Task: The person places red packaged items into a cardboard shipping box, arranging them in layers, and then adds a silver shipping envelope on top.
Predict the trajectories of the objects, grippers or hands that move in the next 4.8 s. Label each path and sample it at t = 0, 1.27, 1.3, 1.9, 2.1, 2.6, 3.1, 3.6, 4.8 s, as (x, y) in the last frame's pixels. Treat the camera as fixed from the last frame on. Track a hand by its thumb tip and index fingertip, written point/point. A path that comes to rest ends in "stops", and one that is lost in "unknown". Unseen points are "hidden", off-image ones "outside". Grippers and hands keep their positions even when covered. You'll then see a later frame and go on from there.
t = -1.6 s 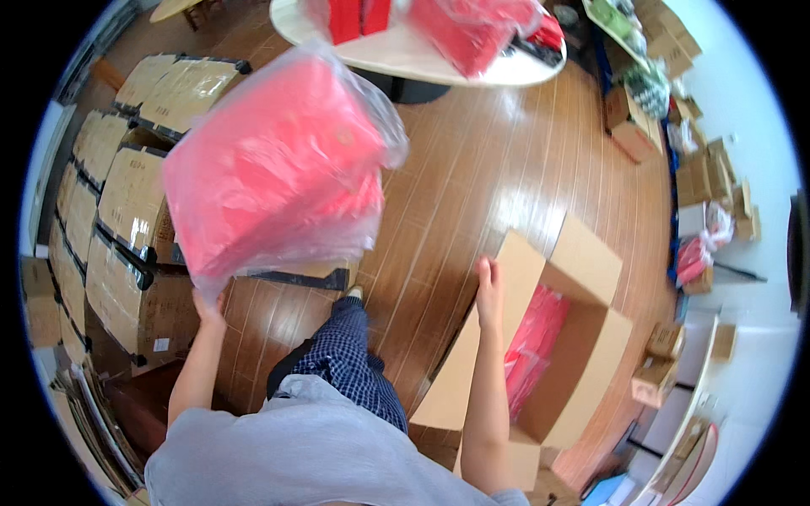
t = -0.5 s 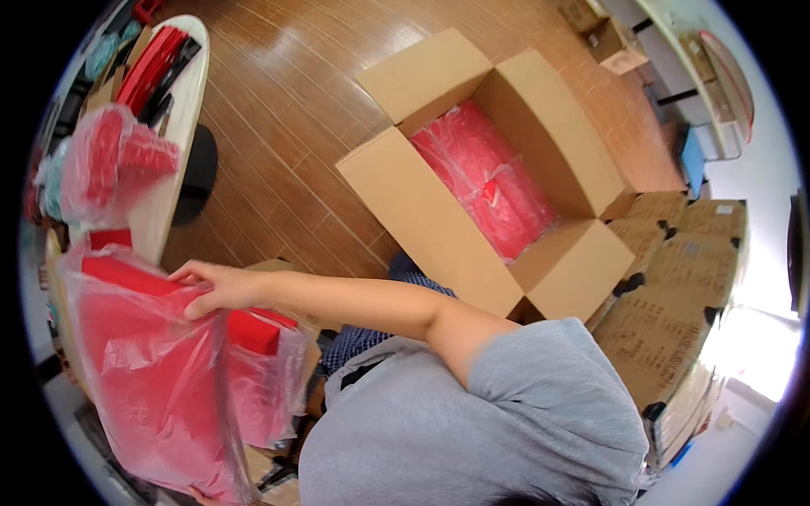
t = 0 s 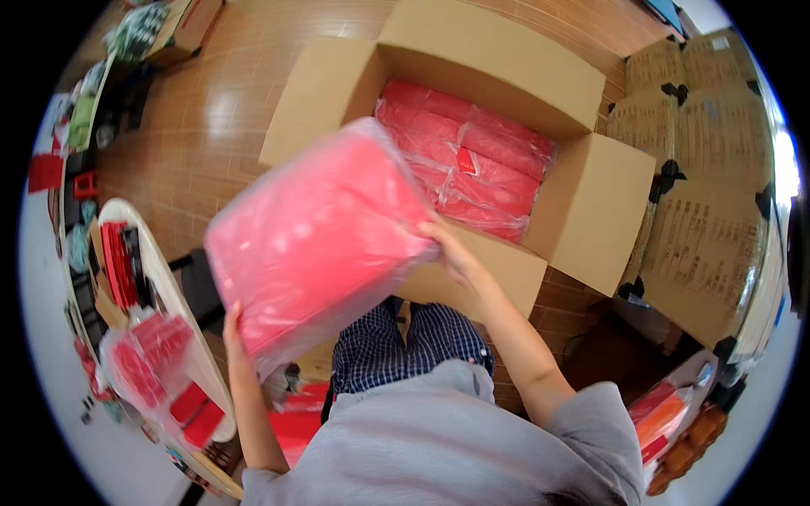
red box in plastic bag: (323, 240) (448, 93) stops
red box in plastic bag: (297, 417) (297, 417) (297, 417) (297, 417) (297, 417) (388, 434) (380, 426) (384, 441) (452, 405)
left hand: (238, 301)/(247, 294) (375, 120)/(381, 116) (373, 128)/(379, 125) (422, 325)/(431, 315) (393, 397)/(416, 374) (397, 405)/(417, 378) (401, 399)/(413, 399) (403, 422)/(407, 419) (460, 318)/(484, 282)
right hand: (422, 223)/(413, 205) (466, 130)/(487, 121) (459, 141)/(476, 131) (383, 477)/(389, 482) (356, 481)/(351, 483) (358, 463)/(350, 463) (328, 422)/(335, 404) (316, 429)/(323, 410) (358, 460)/(373, 442)

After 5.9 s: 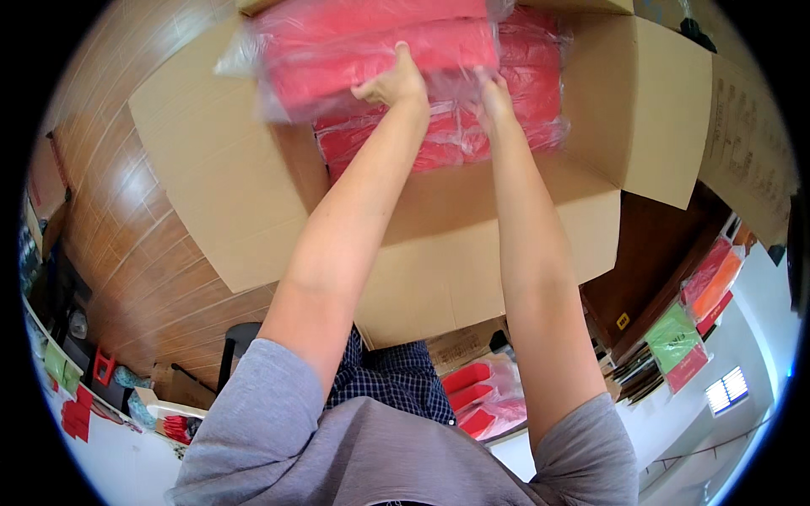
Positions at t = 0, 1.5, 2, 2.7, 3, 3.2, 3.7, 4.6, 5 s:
red box in plastic bag: (380, 63) (529, 237) (529, 237) outside outside outside outside outside outside
red box in plastic bag: (487, 411) (493, 377) (506, 380) (654, 322) (502, 28) (434, 28) (376, 16) outside outside
red box in plastic bag: hidden (526, 359) (526, 359) (526, 359) (526, 359) (526, 359) (526, 359) (526, 359) (489, 347)
left hand: (392, 53)/(375, 95) (471, 381)/(462, 348) (503, 348)/(500, 323) (312, 5)/outside (322, 19)/outside (338, 14)/outside outside (549, 357)/(559, 325) (492, 343)/(498, 312)
right hand: (477, 63)/(480, 69) (506, 391)/(496, 382) (494, 403)/(519, 399) (587, 351)/(614, 277) (551, 88)/(589, 108) (461, 48)/(531, 95) (353, 10)/(386, 48) (497, 399)/(488, 404) (465, 369)/(452, 352)

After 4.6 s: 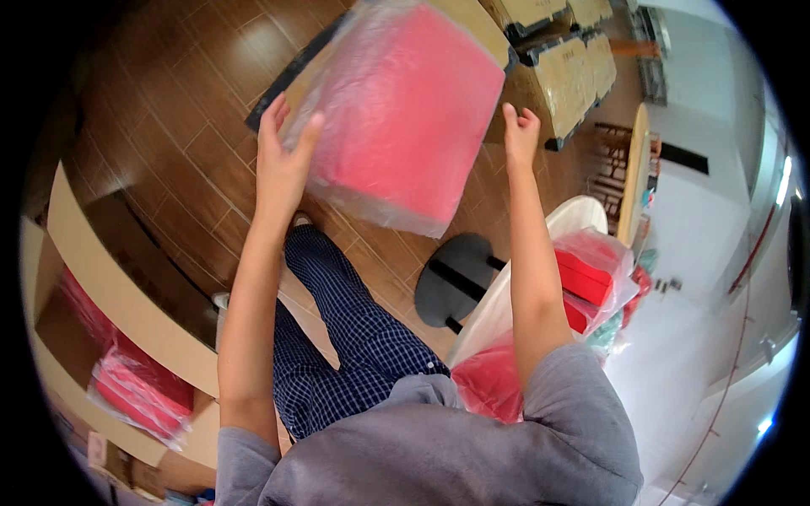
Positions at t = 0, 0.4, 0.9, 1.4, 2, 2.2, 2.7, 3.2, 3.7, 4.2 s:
red box in plastic bag: (405, 114) (376, 156) (313, 238) (90, 412) (168, 423) (182, 389) (172, 385) (155, 423) stops
red box in plastic bag: (307, 229) (307, 229) (307, 229) (307, 229) (307, 229) (307, 229) (307, 229) (307, 229) (307, 229) (212, 190)
left hand: (318, 118)/(279, 96) (331, 195)/(304, 173) (284, 361)/(268, 324) (208, 384)/(205, 351) (215, 422)/(201, 413) (226, 406)/(212, 396) (220, 401)/(215, 382) (190, 380)/(191, 362) (145, 207)/(147, 194) (192, 244)/(183, 227)
right hand: (506, 107)/(525, 111) (423, 177)/(414, 172) (392, 265)/(394, 221) (110, 443)/(53, 351) (148, 414)/(161, 446) (172, 386)/(178, 418) (166, 382)/(149, 393) (188, 221)/(161, 200) (321, 131)/(359, 134) (262, 209)/(278, 200)

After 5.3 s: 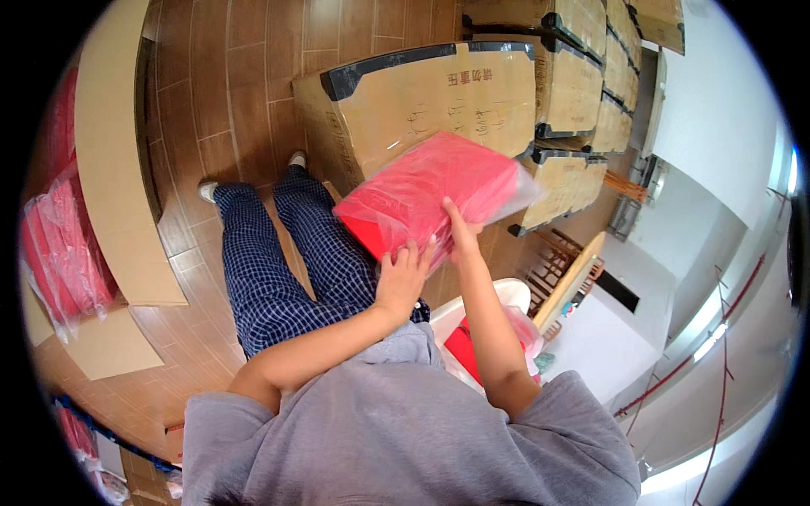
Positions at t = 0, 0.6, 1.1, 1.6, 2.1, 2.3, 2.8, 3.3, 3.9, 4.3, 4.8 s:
red box in plastic bag: (430, 196) (409, 81) hidden hidden (115, 482) (104, 467) (81, 372) (88, 320) (96, 335) stops
left hand: (414, 279)/(428, 237) (232, 221)/(236, 209) (113, 321)/(119, 295) (110, 325)/(110, 304) (139, 365)/(132, 353) (138, 363)/(135, 347) (126, 333)/(115, 336) (146, 306)/(142, 320) (314, 316)/(312, 321) (421, 341)/(422, 331) (473, 444)/(463, 428)
right hand: (443, 203)/(473, 211) (473, 146)/(548, 88) unknown

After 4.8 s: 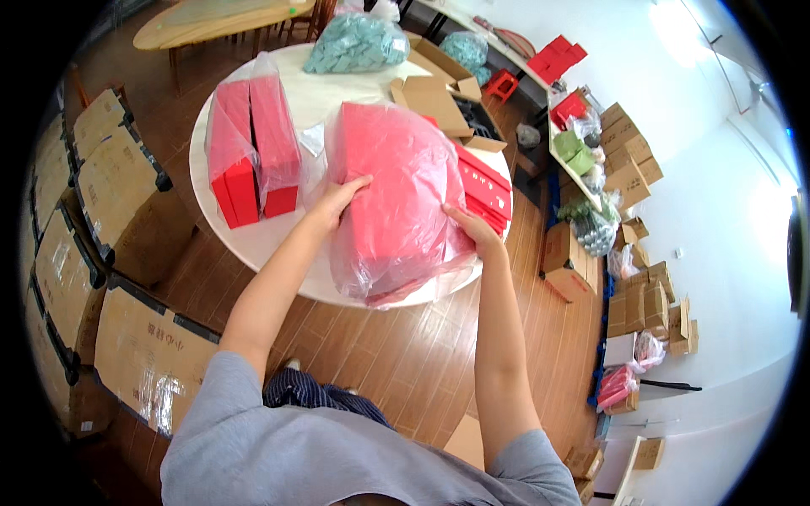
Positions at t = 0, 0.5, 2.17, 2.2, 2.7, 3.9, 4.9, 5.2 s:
red box in plastic bag: (395, 196) (439, 176) outside outside outside outside stops
left hand: (374, 178)/(363, 177) (368, 200)/(366, 170) outside outside outside outside outside outside
right hand: (448, 204)/(447, 207) (508, 259)/(512, 226) outside outside outside outside outside outside

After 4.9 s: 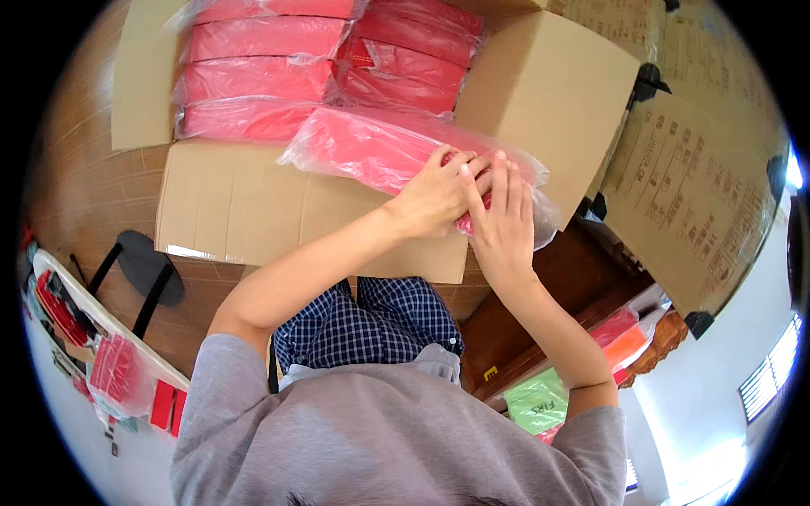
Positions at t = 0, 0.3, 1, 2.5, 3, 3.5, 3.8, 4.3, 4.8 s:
red box in plastic bag: (411, 158) (406, 158) (409, 154) (415, 137) hidden hidden hidden (430, 497) hidden
red box in plastic bag: (130, 372) (130, 372) (130, 372) (130, 372) (130, 372) (127, 380) (111, 356) (193, 286) (561, 104)
left hand: (465, 214)/(502, 166) (444, 216)/(468, 148) (329, 165)/(357, 109) (219, 321)/(205, 319) (195, 379)/(195, 374) (165, 385)/(171, 357) (140, 416)/(130, 387) unknown
right hand: (479, 213)/(464, 164) (464, 218)/(459, 153) (470, 212)/(475, 147) (400, 149)/(403, 130) (124, 425)/(101, 429) (130, 428)/(101, 419) (128, 481)/(80, 416) (285, 482)/(272, 386) (598, 144)/(575, 125)

